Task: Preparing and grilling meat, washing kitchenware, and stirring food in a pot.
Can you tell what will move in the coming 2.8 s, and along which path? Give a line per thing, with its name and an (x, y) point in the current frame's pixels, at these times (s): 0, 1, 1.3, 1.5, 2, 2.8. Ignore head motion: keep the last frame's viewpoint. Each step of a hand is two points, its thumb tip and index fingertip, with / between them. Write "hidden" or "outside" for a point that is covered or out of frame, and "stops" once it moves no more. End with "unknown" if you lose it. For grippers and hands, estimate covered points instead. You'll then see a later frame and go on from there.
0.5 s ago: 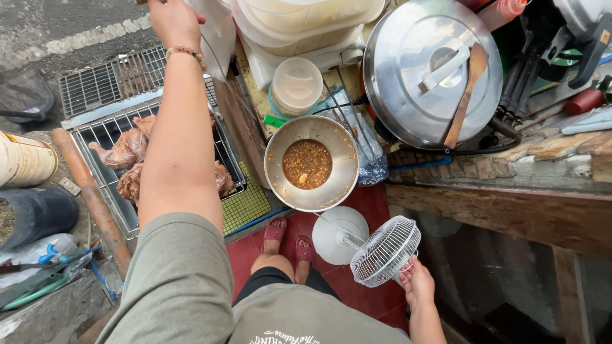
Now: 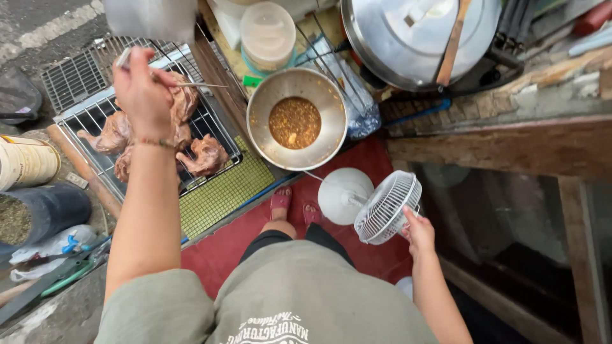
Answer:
white electric fan: (383, 206) (397, 230) (406, 234) (410, 235) (424, 248) (458, 283)
white power plug with cord: (123, 58) (223, 249) (257, 271) (266, 282) (284, 279) (501, 289)
left hand: (138, 52)/(151, 54) (232, 245)/(244, 245) (266, 270)/(276, 271) (277, 282)/(287, 284) (295, 280)/(300, 282) (503, 300)/(501, 289)
right hand: (406, 208)/(408, 217) (426, 235)/(426, 239) (437, 240)/(436, 246) (441, 242)/(440, 248) (455, 260)/(453, 264) (476, 293)/(475, 297)

